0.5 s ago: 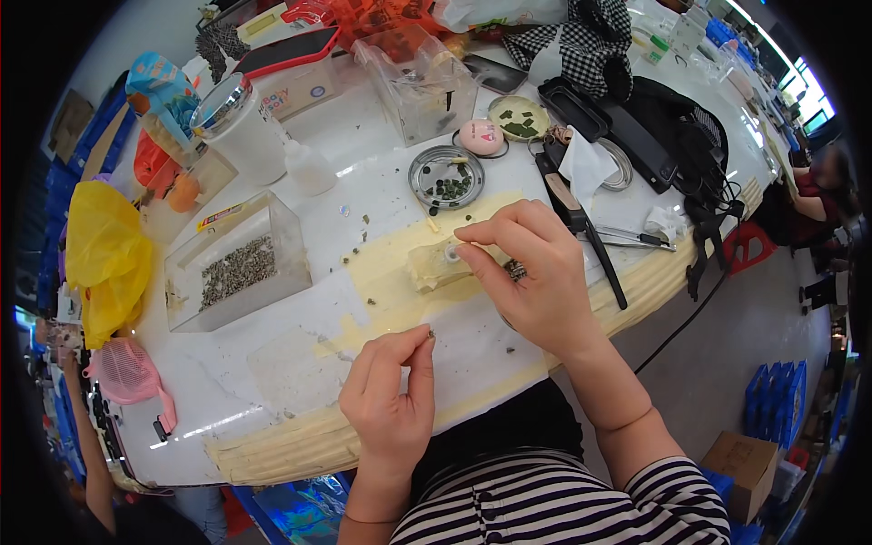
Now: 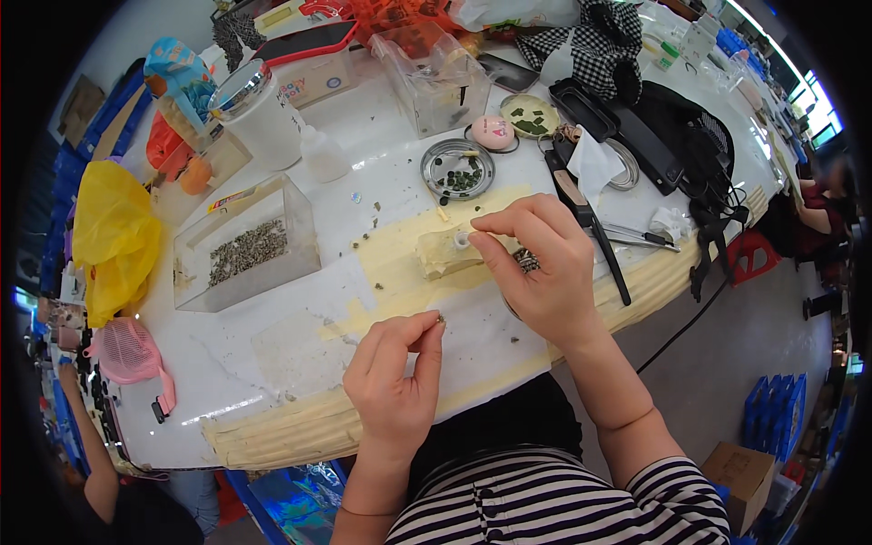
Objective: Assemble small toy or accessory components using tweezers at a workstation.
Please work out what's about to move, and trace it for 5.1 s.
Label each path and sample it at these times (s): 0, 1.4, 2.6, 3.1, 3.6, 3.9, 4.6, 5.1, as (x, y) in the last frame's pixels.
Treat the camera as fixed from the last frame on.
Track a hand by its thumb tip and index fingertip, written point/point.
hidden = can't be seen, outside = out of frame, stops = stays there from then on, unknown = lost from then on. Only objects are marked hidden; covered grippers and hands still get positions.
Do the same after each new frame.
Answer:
short wooden applicator stick: (469, 230) (483, 233) (495, 303) (492, 302) (489, 302) (490, 301) (476, 234) (475, 234)
right hand: (480, 238)/(491, 227) (492, 239)/(501, 228) (508, 298)/(499, 295) unknown

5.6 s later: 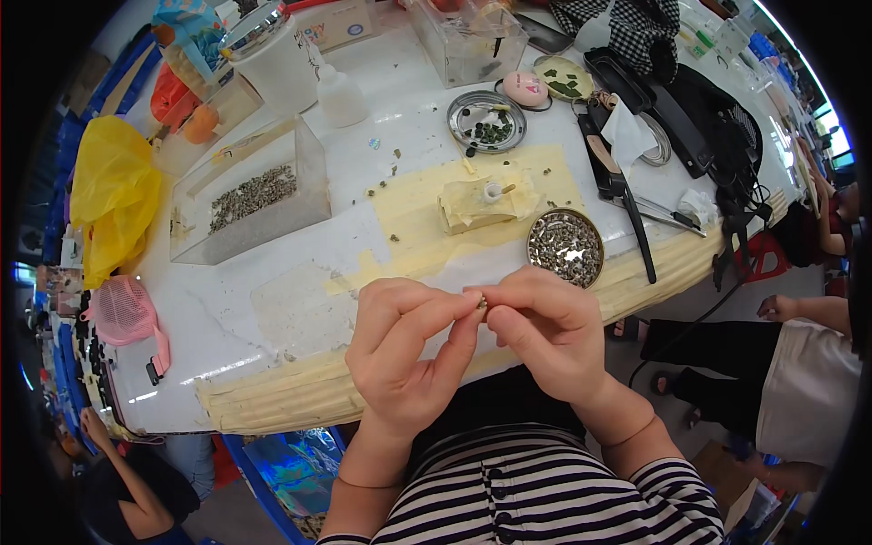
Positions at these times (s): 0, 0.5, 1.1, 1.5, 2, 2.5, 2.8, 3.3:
small metal stud component: (482, 301) (472, 379) (487, 393) (470, 378) (485, 396) (477, 381) (475, 381) (491, 383)
left hand: (470, 313)/(469, 296) (464, 383)/(464, 380) (480, 395)/(480, 393) (468, 383)/(462, 375) (483, 399)/(479, 398) (475, 387)/(467, 382) (478, 384)/(466, 383) (488, 401)/(487, 391)
right hand: (486, 325)/(475, 296) (482, 389)/(481, 370) (491, 402)/(483, 390) (479, 397)/(479, 376) (492, 404)/(480, 392) (483, 402)/(478, 391) (481, 399)/(481, 377) (500, 393)/(498, 382)

